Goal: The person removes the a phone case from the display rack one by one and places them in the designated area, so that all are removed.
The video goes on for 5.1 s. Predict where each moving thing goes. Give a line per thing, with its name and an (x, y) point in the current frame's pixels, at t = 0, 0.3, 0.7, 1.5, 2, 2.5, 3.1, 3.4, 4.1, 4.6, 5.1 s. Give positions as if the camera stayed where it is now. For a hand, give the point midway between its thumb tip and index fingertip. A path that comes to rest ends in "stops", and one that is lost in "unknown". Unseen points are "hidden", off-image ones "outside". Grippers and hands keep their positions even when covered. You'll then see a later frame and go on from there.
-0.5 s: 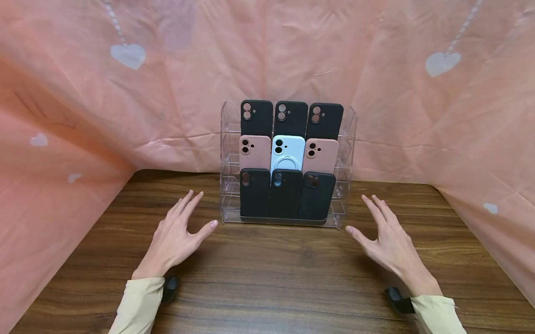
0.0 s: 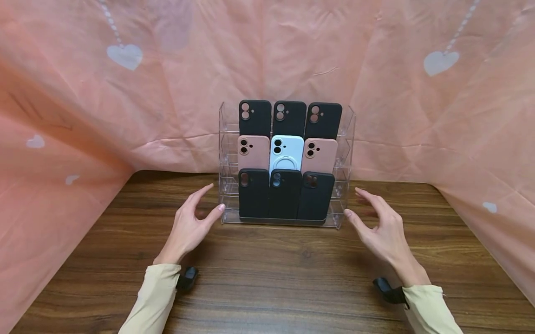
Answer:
black phone case: (316, 197) (316, 197) (316, 197) (315, 196) (315, 196) (317, 194) (324, 184) (321, 191) (303, 216) (287, 232) (276, 243)
right hand: (356, 201) (350, 193) (342, 188) (334, 183) (336, 187) (338, 187) (349, 175) (347, 179) (326, 200) (308, 213) (296, 223)

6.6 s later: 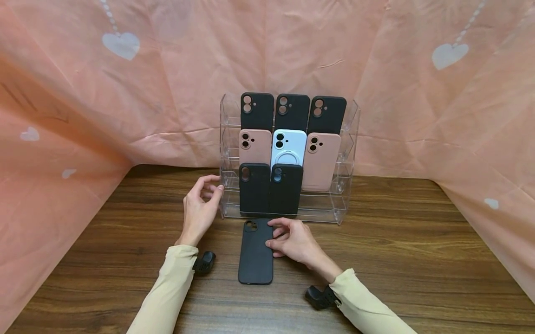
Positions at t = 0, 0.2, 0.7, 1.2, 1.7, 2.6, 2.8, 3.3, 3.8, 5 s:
black phone case: (286, 189) (286, 189) (286, 189) (286, 189) (286, 189) (286, 189) (286, 189) (286, 190) (290, 185) (298, 198)
right hand: (271, 234) (271, 235) (270, 236) (282, 222) (299, 200) (305, 186) (303, 187) (305, 188) (308, 183) (318, 193)

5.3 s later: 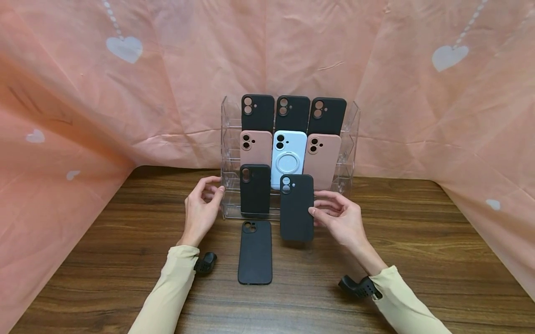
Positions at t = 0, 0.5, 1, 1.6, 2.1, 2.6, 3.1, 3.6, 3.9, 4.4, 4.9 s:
black phone case: (297, 208) (295, 225) (294, 238) (290, 250) (289, 252) stops
right hand: (316, 202) (314, 217) (312, 225) (306, 236) (302, 239) (301, 240) (303, 241) (303, 240) (305, 233) (303, 218) (300, 205)

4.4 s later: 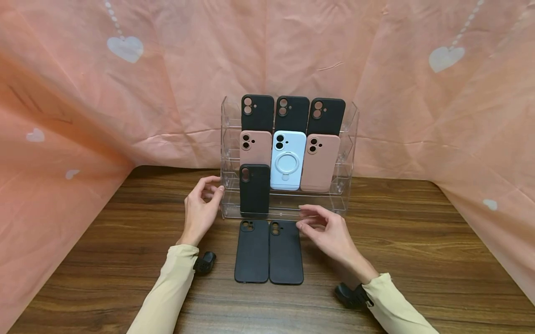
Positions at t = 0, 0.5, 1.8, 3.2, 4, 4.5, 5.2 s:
black phone case: (254, 189) (254, 189) (254, 189) (255, 188) (259, 185) (265, 186) (277, 193)
right hand: (302, 217) (299, 205) (281, 193) (273, 191) (277, 186) (283, 187) (297, 192)

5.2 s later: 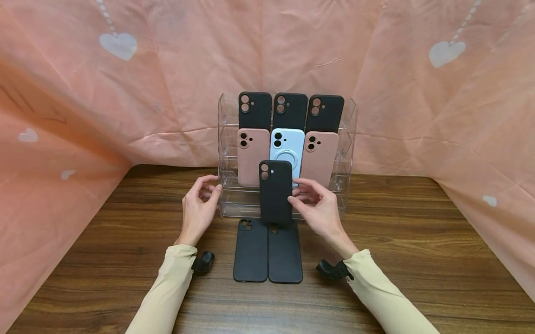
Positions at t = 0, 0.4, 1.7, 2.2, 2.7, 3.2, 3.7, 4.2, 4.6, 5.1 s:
black phone case: (276, 192) (282, 199) (302, 222) (312, 229) (318, 239) (318, 246) (318, 251) stops
right hand: (296, 191) (303, 197) (322, 217) (331, 223) (338, 231) (335, 237) (333, 241) (331, 244) (332, 241) (345, 215)

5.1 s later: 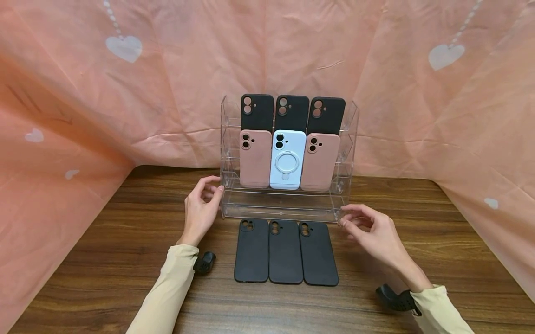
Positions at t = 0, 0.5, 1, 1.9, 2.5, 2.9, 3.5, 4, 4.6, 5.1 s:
pink phone case: (319, 162) (319, 162) (319, 162) (319, 163) (320, 163) (319, 163) (320, 154) (330, 162) (342, 183) (346, 197)
right hand: (346, 216) (352, 190) (348, 170) (339, 157) (341, 157) (341, 158) (342, 151) (353, 159) (365, 179) (368, 191)

